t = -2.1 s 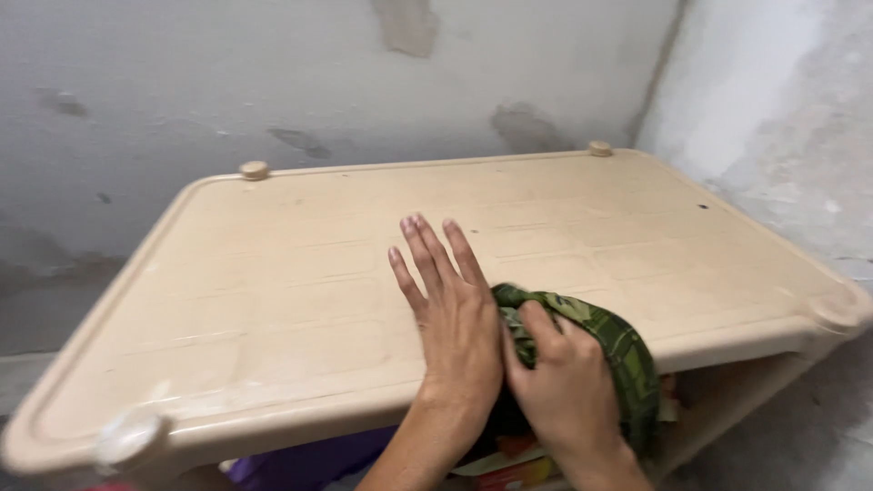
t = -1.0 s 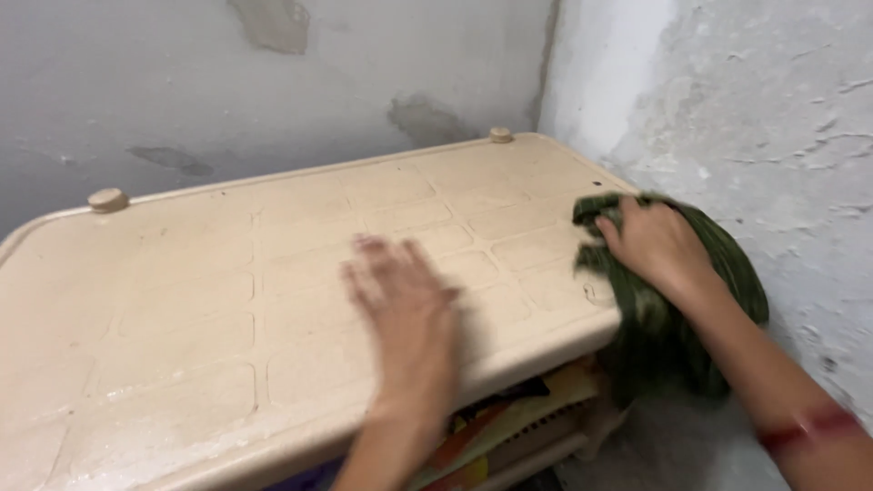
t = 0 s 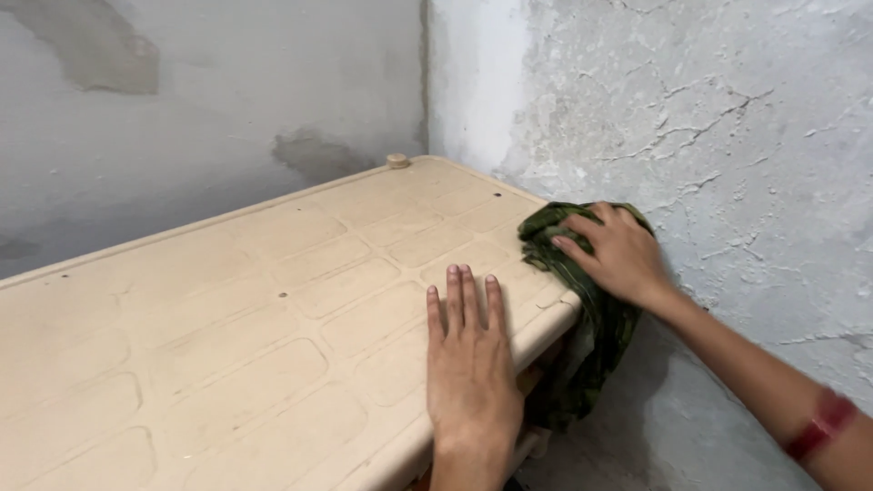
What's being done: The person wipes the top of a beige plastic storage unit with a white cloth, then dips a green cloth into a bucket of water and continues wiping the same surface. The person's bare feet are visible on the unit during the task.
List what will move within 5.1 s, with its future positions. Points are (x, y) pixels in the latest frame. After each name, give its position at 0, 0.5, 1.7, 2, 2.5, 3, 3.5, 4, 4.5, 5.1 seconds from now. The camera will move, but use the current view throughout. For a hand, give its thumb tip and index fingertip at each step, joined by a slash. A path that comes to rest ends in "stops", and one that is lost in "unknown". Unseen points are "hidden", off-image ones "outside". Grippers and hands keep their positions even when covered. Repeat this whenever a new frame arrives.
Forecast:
green patterned cloth: (589, 293) (589, 285) (593, 295) (595, 272) (597, 285) (595, 292) (586, 318) (580, 324) (598, 302) (598, 308)
left hand: (488, 372)/(488, 272) (497, 369)/(490, 271) (499, 374)/(492, 285) (521, 377)/(494, 280) (514, 306)/(467, 273) (485, 294)/(435, 263) stops
right hand: (556, 244)/(563, 226) (561, 245)/(567, 224) (567, 255)/(568, 231) (544, 217)/(545, 205) (558, 227)/(560, 211) (570, 240)/(565, 220) (546, 268)/(539, 249) (543, 277)/(535, 255) (554, 260)/(551, 241) (564, 286)/(560, 263)

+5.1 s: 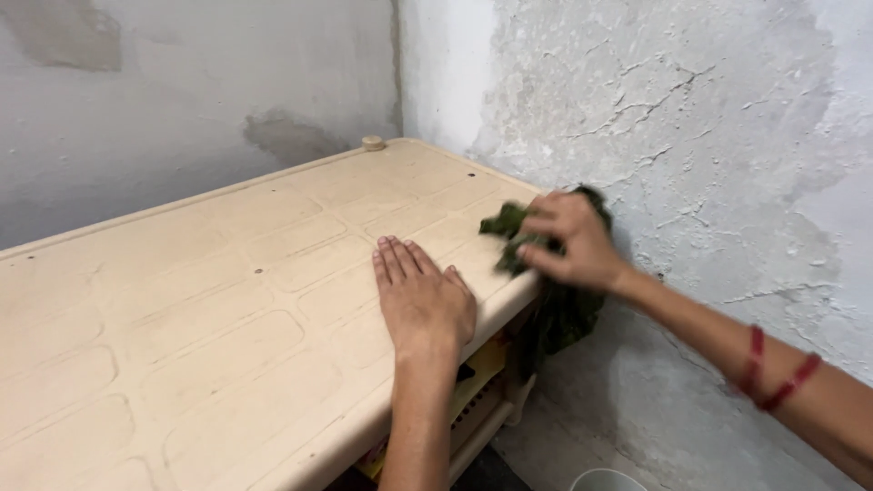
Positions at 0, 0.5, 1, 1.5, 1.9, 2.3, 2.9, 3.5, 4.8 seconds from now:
green patterned cloth: (557, 277) (571, 261) (569, 269) (575, 417) (613, 362) (605, 300) (608, 351) (561, 324) (572, 320)
left hand: (449, 264)/(405, 238) (453, 267)/(411, 239) (454, 271)/(411, 244) (534, 286)/(503, 232) (578, 339)/(582, 267) (513, 319)/(497, 259) (473, 302)/(491, 263) (476, 303)/(490, 268) (522, 298)/(490, 258)
right hand: (525, 257)/(521, 237) (546, 221)/(552, 203) (541, 228)/(551, 214) (578, 348)/(566, 354) (659, 251)/(653, 244) (578, 243)/(595, 238) (561, 273)/(579, 271) (551, 291)/(571, 289) (565, 263)/(582, 263)

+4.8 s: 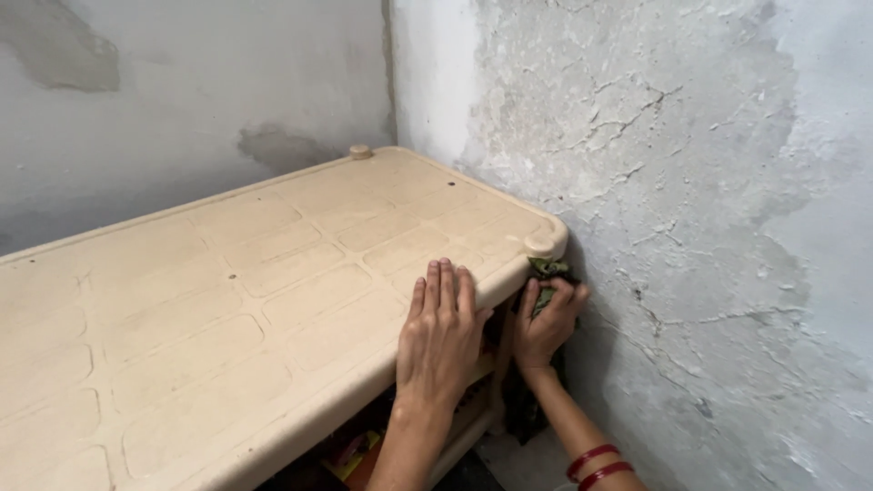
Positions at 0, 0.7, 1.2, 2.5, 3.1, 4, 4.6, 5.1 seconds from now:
green patterned cloth: (542, 327) (546, 317) (535, 387) (498, 274) (519, 239) (418, 197) (423, 197) (403, 189)
left hand: (487, 306)/(458, 267) (478, 292)/(449, 258) (479, 295)/(451, 257) (437, 278)/(412, 227) (397, 230)/(362, 201) (385, 225)/(350, 185) stops
right hand: (535, 272)/(552, 272) (535, 264)/(551, 265) (522, 326)/(539, 321) (480, 259)/(468, 189) (475, 229)/(456, 206) (383, 183)/(368, 172) (393, 179)/(375, 172) (378, 170)/(353, 145)

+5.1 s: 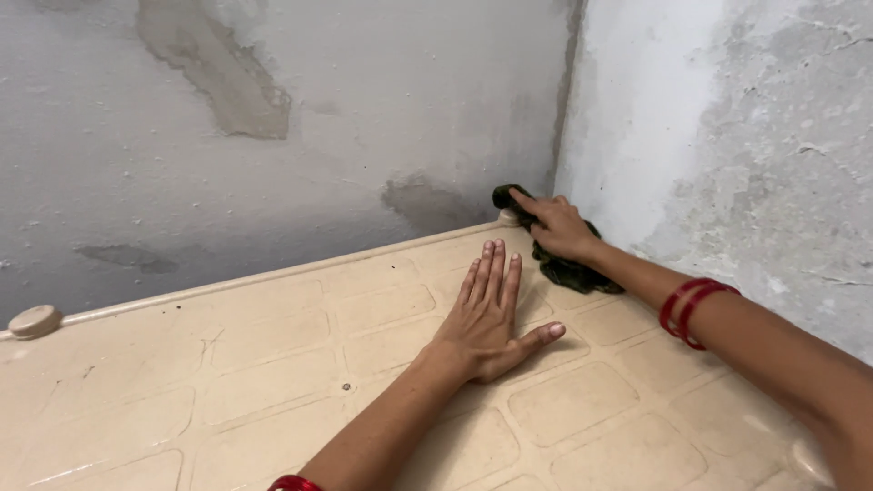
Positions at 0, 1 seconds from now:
green patterned cloth: (562, 256) (545, 241)
right hand: (535, 229)/(510, 196) (513, 210)/(499, 201)

